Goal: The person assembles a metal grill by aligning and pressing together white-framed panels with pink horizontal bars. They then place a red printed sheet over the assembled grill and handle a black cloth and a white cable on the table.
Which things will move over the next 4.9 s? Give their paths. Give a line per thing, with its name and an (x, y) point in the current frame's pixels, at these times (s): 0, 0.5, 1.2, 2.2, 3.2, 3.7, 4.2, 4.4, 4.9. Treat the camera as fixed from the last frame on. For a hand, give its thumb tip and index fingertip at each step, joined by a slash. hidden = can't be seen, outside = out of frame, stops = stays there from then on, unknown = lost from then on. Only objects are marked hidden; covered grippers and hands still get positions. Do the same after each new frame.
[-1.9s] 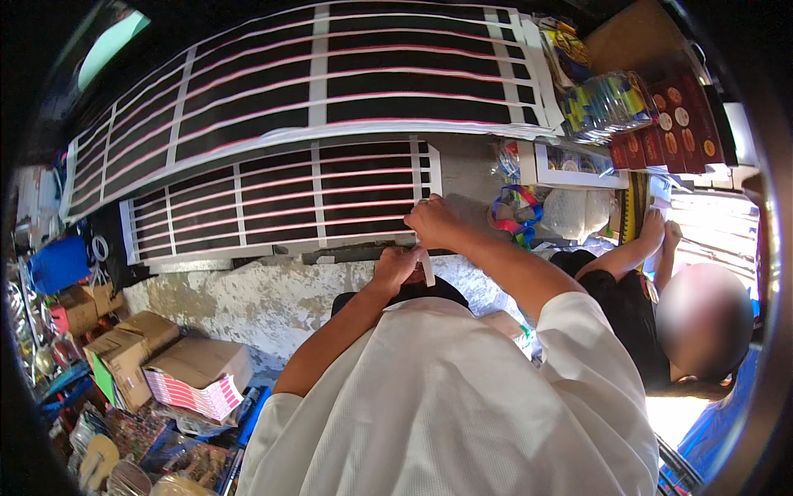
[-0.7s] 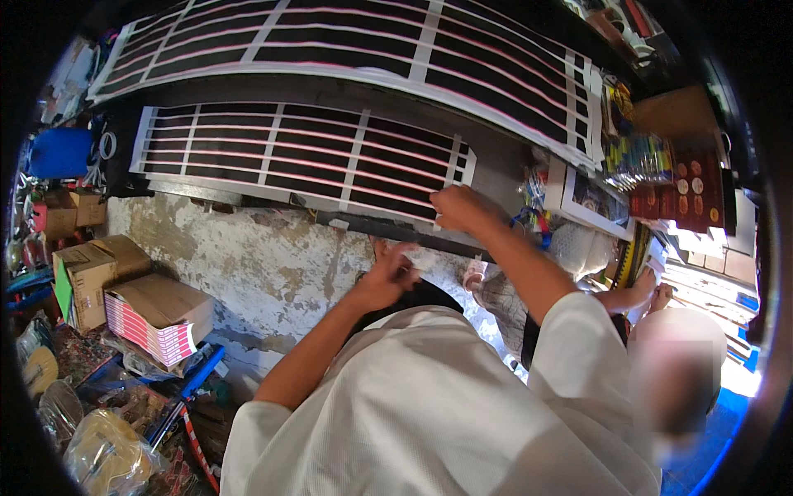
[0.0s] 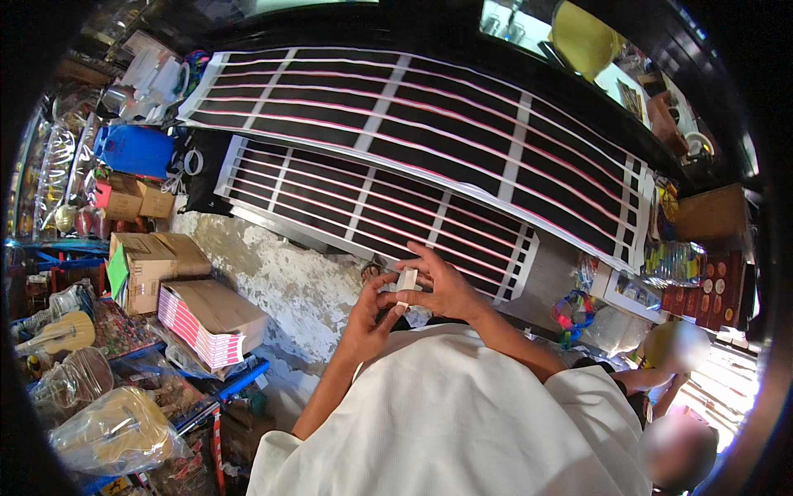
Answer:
white tape roll: (406, 286) (249, 224) (182, 109) hidden hidden hidden hidden hidden hidden
left hand: (402, 308)/(393, 277) (247, 247)/(242, 228) (182, 119)/(183, 104) (361, 267)/(364, 251) (408, 275)/(413, 261) stops
right hand: (403, 295)/(410, 245) (221, 322)/(194, 306) (142, 394)/(156, 388) outside (499, 293)/(504, 294) (499, 292)/(507, 290) (503, 294)/(512, 286) stops

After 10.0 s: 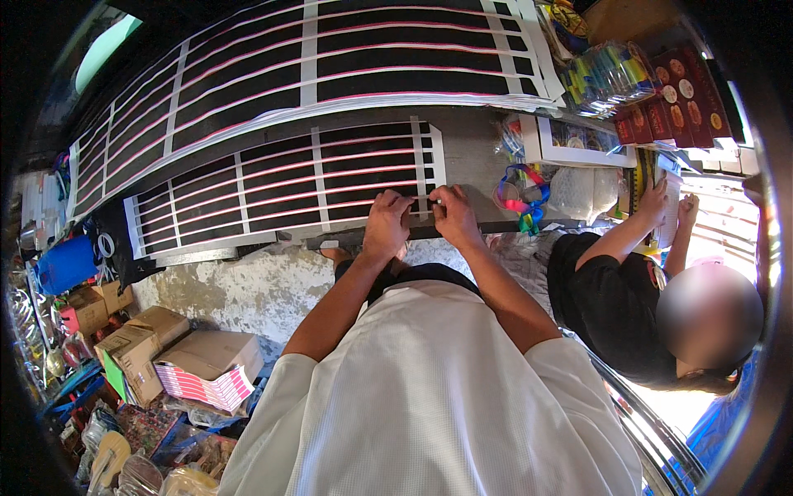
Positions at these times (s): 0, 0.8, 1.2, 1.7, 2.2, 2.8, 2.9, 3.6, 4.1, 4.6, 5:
left hand: (405, 211)/(412, 200) (408, 208)/(410, 199) (408, 207)/(410, 199) (413, 212)/(413, 202) (420, 211)/(419, 198) (418, 207)/(419, 200) (419, 206)/(419, 200) (417, 208)/(416, 199) (296, 218)/(291, 203) (320, 226)/(314, 205) (318, 227)/(314, 207)
right hand: (438, 207)/(435, 197) (428, 203)/(424, 197) (429, 213)/(424, 201) (439, 207)/(437, 197) (441, 208)/(439, 198) (441, 210)/(437, 198) (440, 211)/(436, 199) (441, 208)/(437, 197) (434, 193)/(439, 181) (434, 190)/(439, 182) (435, 186)/(443, 179)

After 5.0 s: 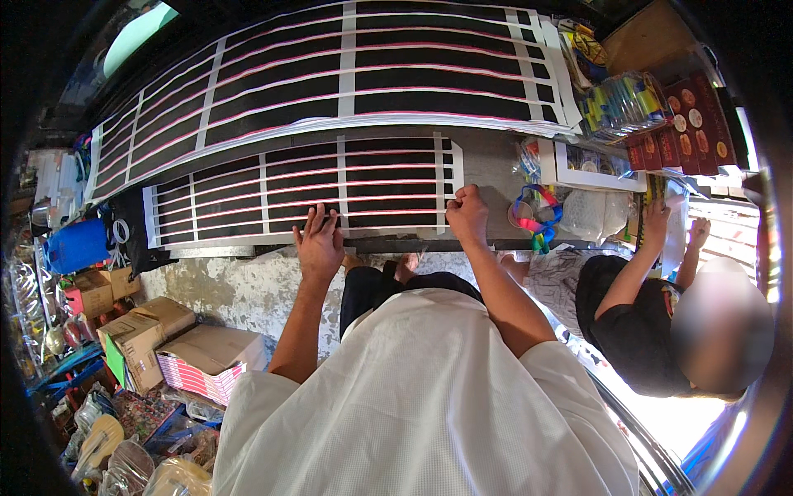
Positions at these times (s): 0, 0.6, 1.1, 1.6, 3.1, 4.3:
left hand: (337, 233)/(333, 213) (360, 235)/(353, 212) (375, 236)/(363, 212) (384, 237)/(371, 211) (433, 239)/(424, 208) (432, 211)/(433, 199)

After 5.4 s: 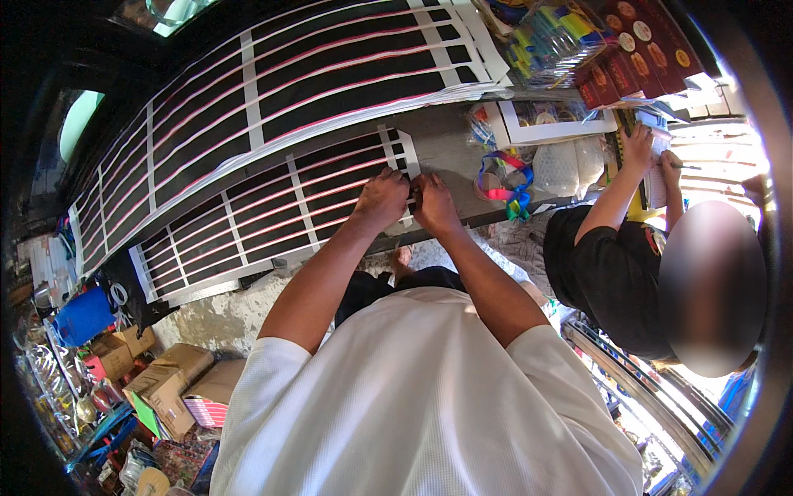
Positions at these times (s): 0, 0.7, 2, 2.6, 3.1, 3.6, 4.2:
left hand: (400, 199)/(399, 187) (392, 211)/(391, 192) (310, 228)/(299, 209) (310, 231)/(300, 208) (310, 230)/(300, 209) (309, 232)/(299, 209) (337, 234)/(321, 211)
right hand: (418, 199)/(415, 185) (422, 196)/(418, 185) (415, 181)/(417, 170) stops

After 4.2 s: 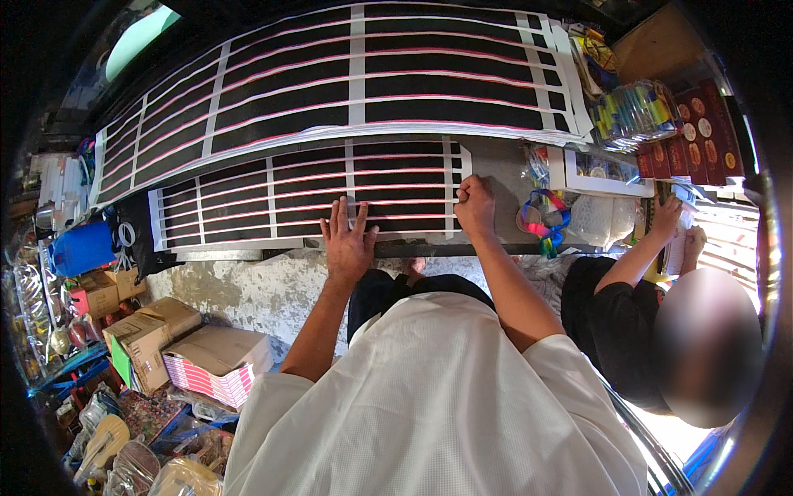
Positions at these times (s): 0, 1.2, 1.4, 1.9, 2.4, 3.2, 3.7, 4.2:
left hand: (375, 229)/(365, 203) (428, 228)/(417, 200) (440, 224)/(432, 198) (435, 201)/(441, 186) (439, 198)/(441, 187) (446, 197)/(446, 188) (441, 197)/(442, 186) (354, 208)/(352, 194)

